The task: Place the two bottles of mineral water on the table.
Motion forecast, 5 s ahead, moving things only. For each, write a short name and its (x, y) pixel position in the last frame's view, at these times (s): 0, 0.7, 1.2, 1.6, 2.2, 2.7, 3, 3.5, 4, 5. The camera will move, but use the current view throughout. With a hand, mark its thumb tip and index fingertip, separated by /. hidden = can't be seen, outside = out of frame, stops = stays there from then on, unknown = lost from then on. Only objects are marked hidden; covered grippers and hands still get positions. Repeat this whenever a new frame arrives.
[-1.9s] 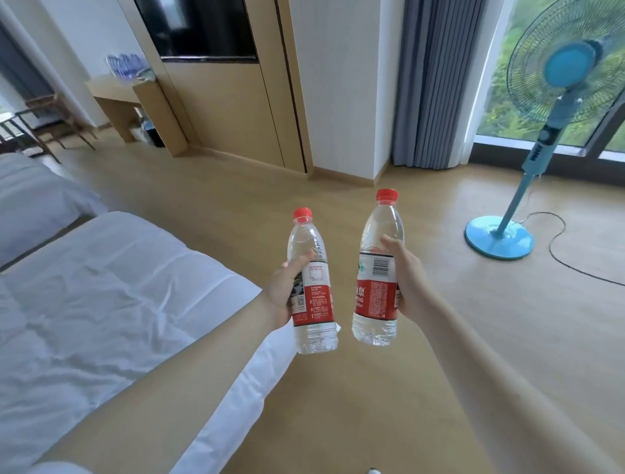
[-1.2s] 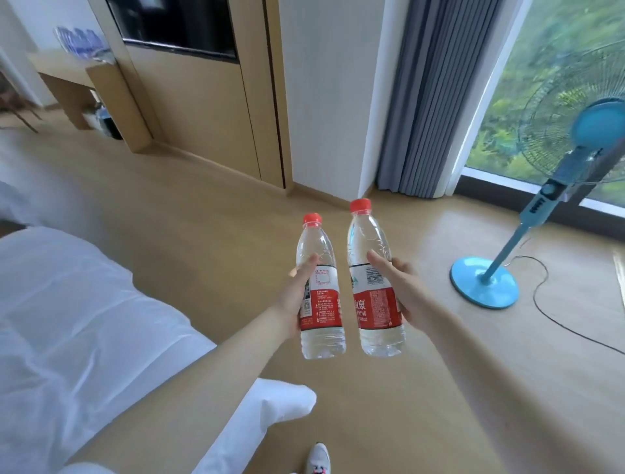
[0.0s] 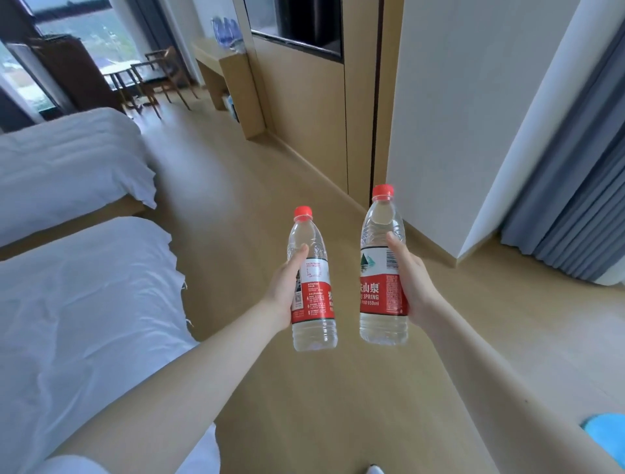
clear water bottle with red cap and label: (310, 281) (234, 198) (204, 175) (200, 147) (191, 120) (168, 111) (153, 107) (148, 100) (158, 81) (128, 76)
clear water bottle with red cap and label: (383, 268) (278, 178) (240, 149) (227, 126) (215, 106) (187, 94) (172, 93) (168, 90) (175, 75) (147, 68)
left hand: (313, 249)/(326, 270) (232, 174)/(248, 191) (198, 153)/(215, 170) (194, 129)/(206, 142) (185, 103)/(198, 118) (162, 96)/(176, 109) (147, 93)/(161, 105) (143, 89)/(154, 98) (153, 70)/(163, 79) (124, 65)/(134, 75)
right hand: (381, 237)/(364, 253) (263, 163)/(270, 175) (227, 135)/(235, 149) (215, 115)/(220, 126) (207, 92)/(209, 108) (177, 81)/(183, 97) (161, 80)/(169, 96) (158, 79)/(164, 92) (169, 70)/(171, 75) (140, 60)/(146, 69)

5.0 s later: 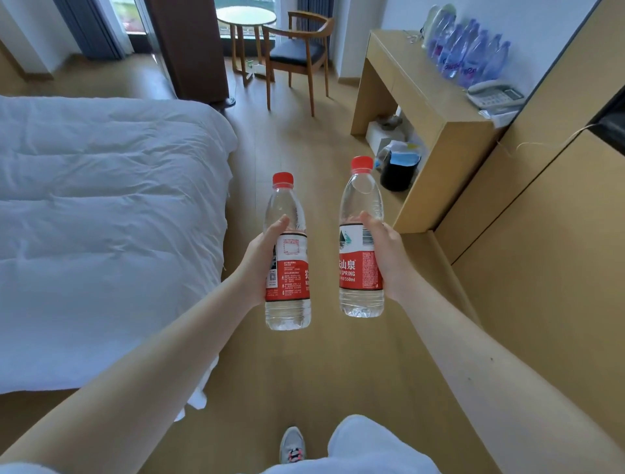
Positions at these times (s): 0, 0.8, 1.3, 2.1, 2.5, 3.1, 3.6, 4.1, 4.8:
clear water bottle with red cap and label: (286, 254) (290, 146) (296, 116) (282, 78) (293, 68) (328, 49) (359, 47) (383, 44) (421, 43)
clear water bottle with red cap and label: (361, 240) (343, 124) (342, 101) (314, 66) (323, 58) (356, 35) (382, 36) (397, 31) (438, 32)
left hand: (291, 221)/(304, 239) (300, 109)/(306, 132) (304, 80)/(308, 103) (283, 44)/(291, 66) (297, 37)/(302, 58) (337, 17)/(337, 40) (367, 17)/(367, 37) (388, 13)/(390, 33) (430, 18)/(429, 27)
right hand: (356, 216)/(349, 228) (343, 94)/(333, 118) (341, 77)/(334, 95) (310, 41)/(309, 62) (322, 39)/(319, 51) (356, 16)/(352, 31) (382, 15)/(378, 36) (398, 13)/(395, 28) (437, 14)/(440, 27)

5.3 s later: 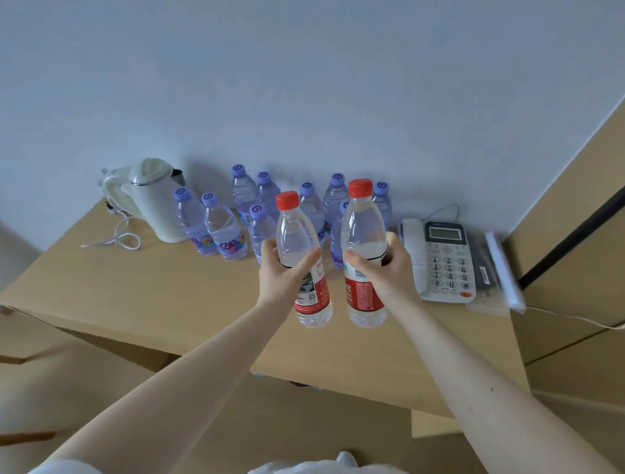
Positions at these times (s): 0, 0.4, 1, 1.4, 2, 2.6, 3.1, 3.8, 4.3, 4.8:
clear water bottle with red cap and label: (304, 264) (330, 248) (344, 264) (342, 267) (347, 264) (347, 264) (347, 264) hidden hidden hidden
clear water bottle with red cap and label: (364, 256) (386, 247) (384, 260) (382, 261) (381, 262) (381, 262) (381, 262) hidden hidden hidden
left hand: (317, 252)/(294, 246) (350, 243)/(328, 227) (365, 265)/(339, 251) (361, 268)/(339, 254) (340, 291)/(320, 271) (407, 428)/(398, 401) outside unknown
right hand: (343, 254)/(363, 241) (366, 251)/(389, 234) (369, 272)/(386, 252) (367, 272)/(384, 253) (377, 278)/(402, 257) (470, 472)/(491, 463) outside unknown

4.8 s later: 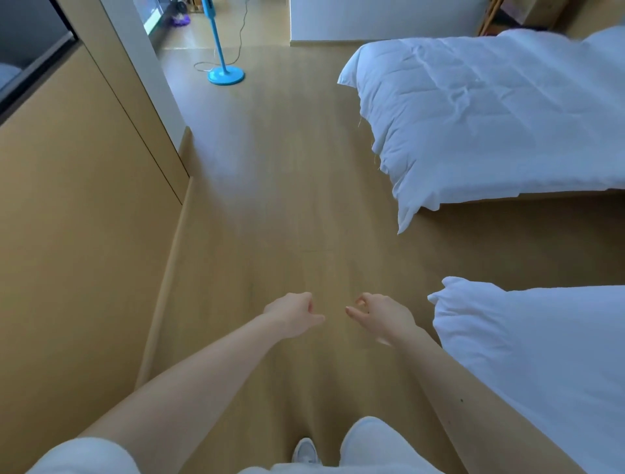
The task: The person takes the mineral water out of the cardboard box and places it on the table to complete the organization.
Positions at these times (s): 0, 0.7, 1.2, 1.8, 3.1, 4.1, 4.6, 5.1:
left hand: (324, 313)/(309, 310) (325, 180)/(312, 184) (328, 156)/(317, 159) (301, 103)/(293, 105) (309, 44)/(303, 49) (287, 14)/(283, 17) outside outside
right hand: (346, 303)/(358, 299) (341, 171)/(347, 175) (344, 150)/(349, 156) (318, 95)/(324, 101) (320, 38)/(325, 46) (299, 5)/(304, 12) outside outside

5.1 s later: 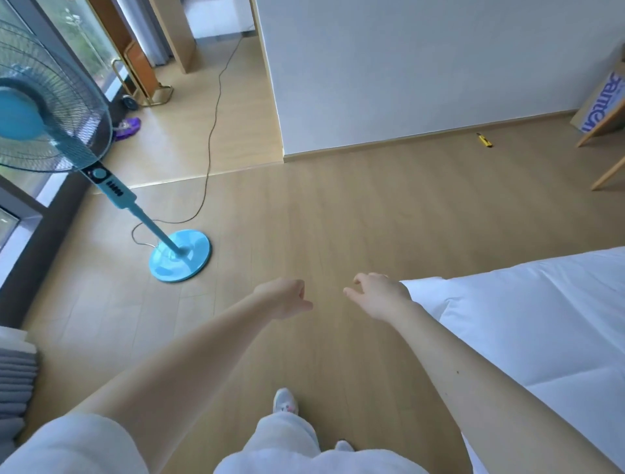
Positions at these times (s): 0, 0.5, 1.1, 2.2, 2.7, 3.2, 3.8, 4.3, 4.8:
left hand: (309, 302)/(296, 299) (325, 203)/(316, 202) (332, 160)/(326, 162) (432, 96)/(426, 98) (459, 63)/(456, 67) (483, 63)/(480, 66) (561, 41)/(555, 44) (611, 34)/(608, 38) outside
right hand: (346, 285)/(356, 281) (352, 200)/(363, 203) (353, 157)/(364, 163) (454, 93)/(462, 101) (476, 62)/(485, 72) (499, 60)/(508, 68) (585, 37)/(590, 47) outside outside

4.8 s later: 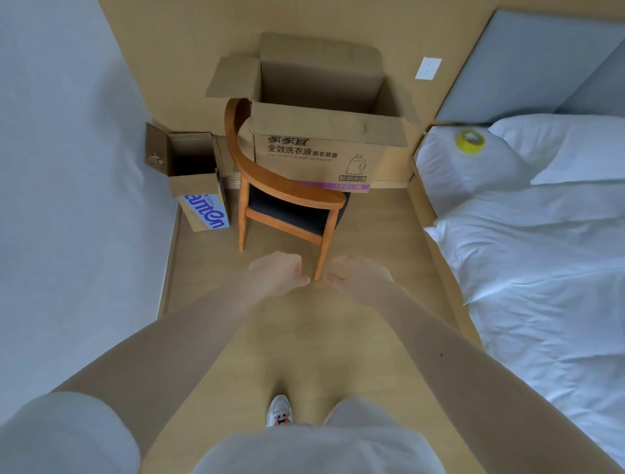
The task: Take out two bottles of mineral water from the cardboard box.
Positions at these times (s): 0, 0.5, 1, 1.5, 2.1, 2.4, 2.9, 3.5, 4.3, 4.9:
water bottle with blue Ganten label: hidden hidden hidden (332, 149) (332, 149) (332, 149) (332, 149) (335, 151) (340, 146) (341, 137)
left hand: (307, 276)/(294, 276) (289, 203)/(281, 202) (298, 106)/(290, 102) (305, 83)/(297, 82) (310, 97)/(303, 97) (317, 108)/(312, 105) (316, 127)/(313, 121) (320, 141)/(317, 134) (320, 146)/(318, 136) (320, 136)/(316, 128)
right hand: (327, 272)/(334, 262) (310, 193)/(317, 189) (315, 101)/(317, 97) (320, 85)/(326, 86) (332, 100)/(337, 102) (342, 111)/(346, 112) (342, 134)/(344, 129) (348, 147)/(345, 139) (351, 144)/(346, 134) (348, 134)/(347, 128)

